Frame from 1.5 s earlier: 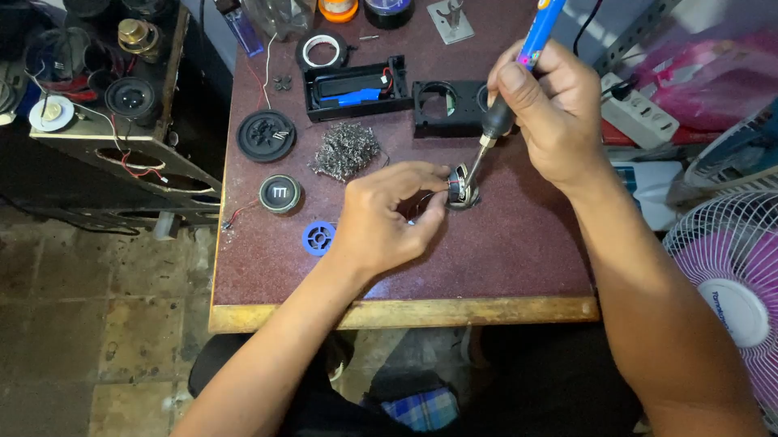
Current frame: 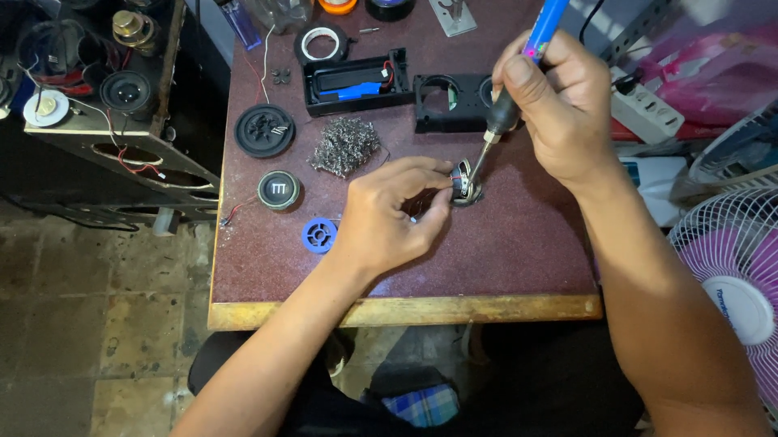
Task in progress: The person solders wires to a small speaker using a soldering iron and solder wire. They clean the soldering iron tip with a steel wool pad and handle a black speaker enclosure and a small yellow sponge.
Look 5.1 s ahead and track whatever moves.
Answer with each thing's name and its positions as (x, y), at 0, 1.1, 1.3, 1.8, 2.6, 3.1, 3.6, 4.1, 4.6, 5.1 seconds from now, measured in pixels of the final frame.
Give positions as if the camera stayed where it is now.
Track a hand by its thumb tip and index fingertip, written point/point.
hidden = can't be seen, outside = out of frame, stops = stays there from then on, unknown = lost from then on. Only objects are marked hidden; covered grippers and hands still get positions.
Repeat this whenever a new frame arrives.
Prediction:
blue and black soldering iron: (519, 79) (528, 76) (525, 80) (547, 71) (614, 52) (599, 59) (553, 75) (541, 83) (532, 88) (527, 90)
left hand: (448, 192)/(452, 188) (450, 191)/(454, 187) (450, 193)/(453, 189) (419, 176)/(426, 175) (420, 157)/(416, 140) (424, 179)/(423, 181) (447, 190)/(447, 188) stops
right hand: (510, 60)/(500, 74) (526, 49)/(510, 66) (522, 53)/(507, 69) (549, 44)/(529, 61) (646, 21)/(604, 38) (623, 28)/(592, 42) (561, 48)/(539, 58) (538, 62)/(521, 74) (525, 66)/(511, 82) (520, 69)/(510, 84)

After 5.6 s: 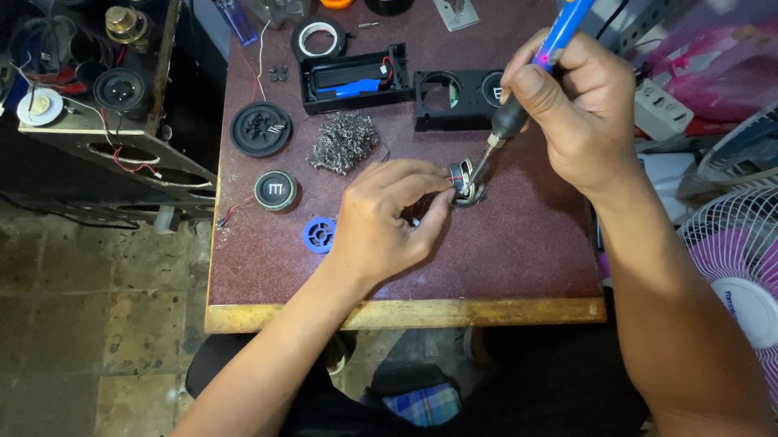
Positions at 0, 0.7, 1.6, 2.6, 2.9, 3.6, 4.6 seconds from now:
blue and black soldering iron: (526, 87) (543, 80) (656, 33) (677, 22) (690, 21) (726, 38) (709, 41)
small metal speaker with red and black wires: (462, 178) (463, 179) (467, 180) (467, 180) (466, 179) (461, 186) (460, 207)
left hand: (450, 191)/(449, 187) (450, 192)/(450, 188) (459, 199)/(458, 182) (464, 216)/(460, 133) (467, 205)/(462, 156) (475, 214)/(449, 165) (480, 237)/(450, 191)
right hand: (517, 67)/(508, 84) (541, 54)/(526, 66) (704, 0)/(648, 19) (703, 2)/(654, 23) (717, 4)/(662, 22) (753, 28)/(712, 26) (747, 27)/(695, 21)

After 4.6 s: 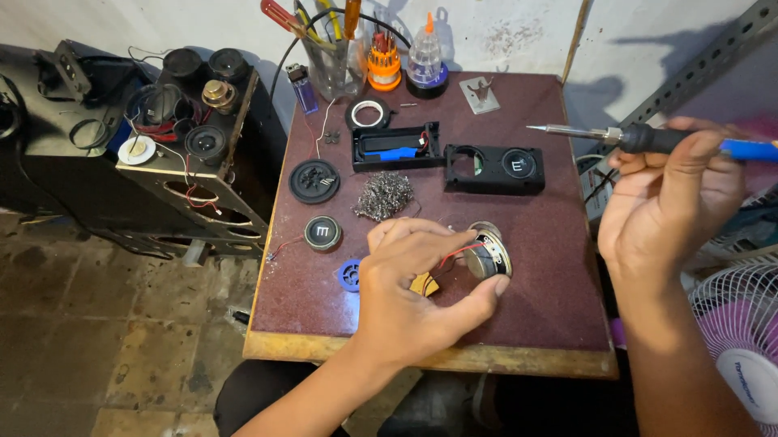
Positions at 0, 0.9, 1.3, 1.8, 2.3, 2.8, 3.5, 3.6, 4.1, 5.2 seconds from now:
small metal speaker with red and black wires: (487, 256) (493, 258) (497, 262) (495, 261) (486, 255) (482, 252) (485, 249) (481, 244) stops
left hand: (502, 282)/(478, 243) (505, 281)/(483, 236) (503, 282)/(486, 239) (511, 284)/(484, 237) (503, 280)/(479, 244) (496, 274)/(476, 241) (495, 275)/(479, 235) (489, 270)/(473, 226) (494, 258)/(487, 219) (491, 265)/(477, 223)

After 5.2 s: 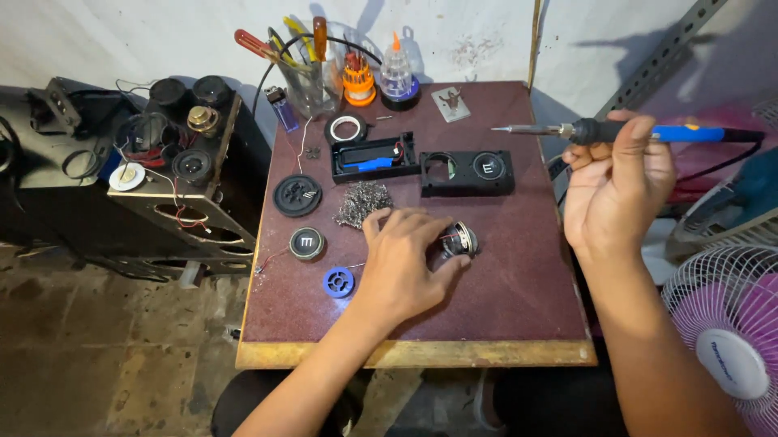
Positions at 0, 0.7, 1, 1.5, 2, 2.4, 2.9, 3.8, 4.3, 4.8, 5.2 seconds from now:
blue and black soldering iron: (624, 132) (597, 139) (559, 152) (542, 161) (532, 161) (535, 159) (543, 164) (557, 158) (567, 149) (537, 177) (537, 179)
steel wool pad: (362, 203) (372, 202) (395, 200) (409, 204) (409, 204) (407, 203) (411, 195) (396, 195) (398, 204) (411, 193) (410, 192)
left hand: (467, 263)/(451, 225) (369, 227)/(370, 181) (400, 218)/(387, 178) (413, 223)/(405, 193) (414, 223)/(403, 192) (411, 222)/(402, 192) (402, 213)/(405, 188) (393, 213)/(391, 188) (424, 234)/(392, 190) (420, 214)/(411, 187) (420, 213)/(411, 186)
right hand: (641, 122)/(613, 125) (615, 130)/(589, 133) (556, 150)/(548, 145) (546, 151)/(529, 147) (528, 155)/(517, 153) (537, 151)/(525, 148) (541, 152)/(538, 154) (559, 149)/(555, 150) (581, 136)/(556, 146) (532, 174)/(534, 169) (529, 173)/(530, 168)

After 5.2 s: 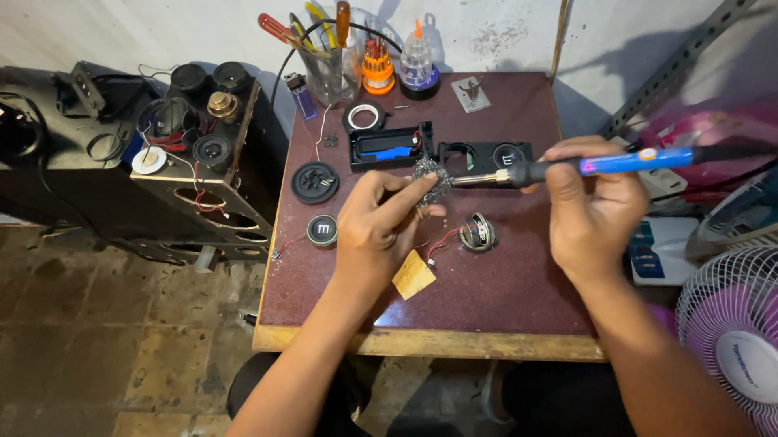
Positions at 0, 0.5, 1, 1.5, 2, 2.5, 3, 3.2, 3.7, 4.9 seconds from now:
blue and black soldering iron: (562, 170) (560, 167) (562, 168) (600, 145) (576, 153) (599, 134) (619, 131) (618, 130) (567, 151) (578, 134)
steel wool pad: (430, 181) (437, 187) (435, 187) (428, 198) (430, 202) (405, 187) (396, 204) (396, 207) (390, 199) (390, 199)
left hand: (439, 203)/(431, 175) (410, 201)/(441, 191) (421, 200)/(436, 187) (426, 202)/(422, 181) (423, 201)/(424, 185) (403, 191)/(401, 172) (404, 217)/(403, 183) (410, 209)/(410, 180) (545, 155)/(530, 137) (577, 126)/(570, 113)
right hand: (554, 163)/(555, 159) (555, 162)/(556, 157) (562, 158)/(565, 155) (619, 132)/(592, 140) (582, 142)/(569, 145) (610, 122)/(595, 124) (625, 110)/(603, 129) (621, 112)/(603, 130) (578, 143)/(556, 142) (567, 139)/(577, 118)

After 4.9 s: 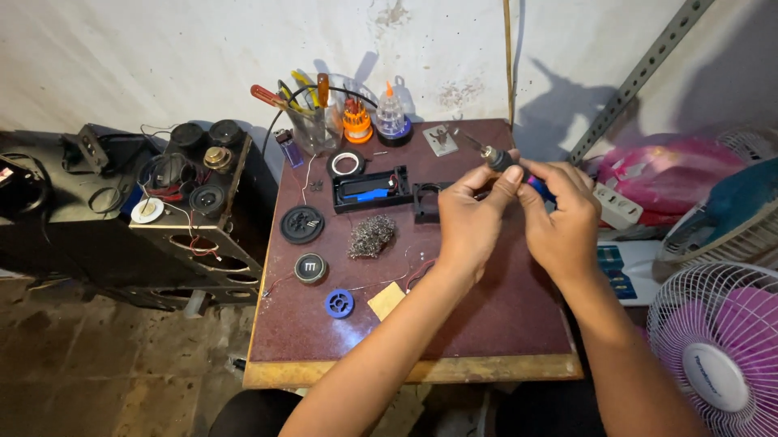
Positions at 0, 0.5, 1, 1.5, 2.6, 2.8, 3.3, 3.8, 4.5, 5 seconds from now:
blue and black soldering iron: (520, 175) (511, 150) (494, 159) (494, 161) (484, 163) stops
left hand: (522, 167)/(517, 156) (425, 252)/(418, 215) (300, 230)/(291, 209) (272, 222)/(259, 202) (406, 295)/(394, 262) (416, 307)/(406, 274) (402, 289)/(405, 274) (394, 276)/(392, 263) (387, 260)/(389, 252) (357, 242)/(358, 231)
right hand: (517, 178)/(522, 161) (507, 159)/(516, 147) (488, 163)/(492, 155) (486, 166)/(494, 156) (444, 288)/(442, 238) (448, 277)/(443, 240) (452, 278)/(446, 244) (451, 279)/(447, 245) (443, 300)/(441, 249) (474, 233)/(483, 176)

